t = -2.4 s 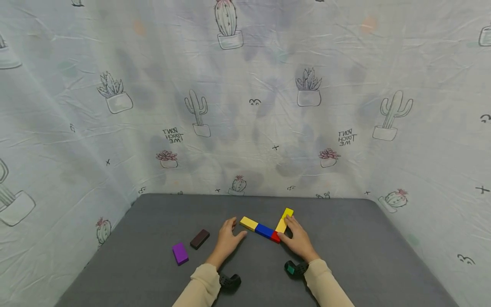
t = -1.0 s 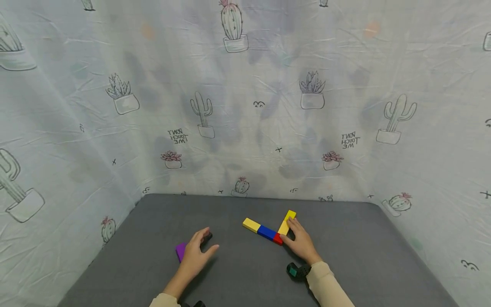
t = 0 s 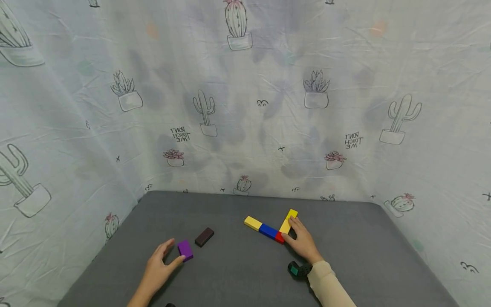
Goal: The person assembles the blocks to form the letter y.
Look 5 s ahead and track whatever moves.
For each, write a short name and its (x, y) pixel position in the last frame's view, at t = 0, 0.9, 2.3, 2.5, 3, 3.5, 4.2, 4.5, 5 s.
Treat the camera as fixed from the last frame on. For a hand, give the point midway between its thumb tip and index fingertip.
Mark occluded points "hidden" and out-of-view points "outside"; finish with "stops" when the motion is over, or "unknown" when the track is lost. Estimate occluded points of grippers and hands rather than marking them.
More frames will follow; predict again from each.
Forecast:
purple block: (186, 250) (186, 249) (183, 249) (182, 248) (182, 247) (193, 247) (224, 255) (235, 255) (248, 252)
left hand: (175, 249) (180, 251) (177, 251) (177, 250) (176, 248) (189, 249) (221, 258) (232, 257) (246, 253)

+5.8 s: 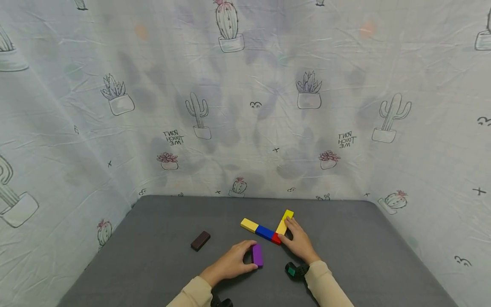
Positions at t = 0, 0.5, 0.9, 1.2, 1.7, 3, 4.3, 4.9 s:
purple block: (258, 256) (263, 254) (266, 253) (269, 253) stops
left hand: (256, 257) (262, 256) (264, 255) (266, 256) (268, 254) (265, 252) (230, 239) (215, 236)
right hand: (280, 229) (279, 229) (280, 229) (280, 229) (279, 230) (275, 234) (273, 238) unknown

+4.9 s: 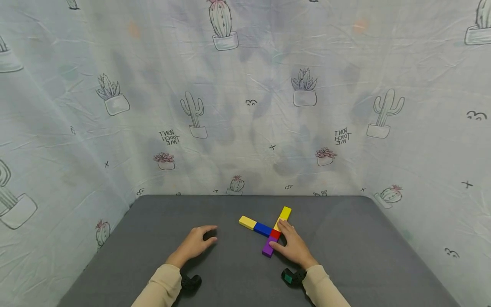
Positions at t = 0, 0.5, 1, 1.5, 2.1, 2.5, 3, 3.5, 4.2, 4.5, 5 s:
dark brown block: (197, 237) (195, 236) (195, 239) (195, 239) (195, 239) (195, 239) (193, 240) (192, 239) (196, 239) (200, 239) (208, 239)
left hand: (214, 235) (197, 234) (190, 237) (193, 238) (193, 240) (193, 240) (192, 240) (191, 239) (194, 238) (198, 238) (206, 238)

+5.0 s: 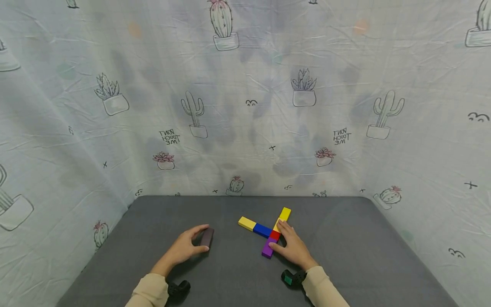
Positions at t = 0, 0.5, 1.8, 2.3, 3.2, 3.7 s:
dark brown block: (207, 239) (221, 239) (256, 255) (257, 258) (260, 263) (260, 264)
left hand: (206, 238) (221, 239) (256, 256) (259, 260) (261, 262) (261, 263)

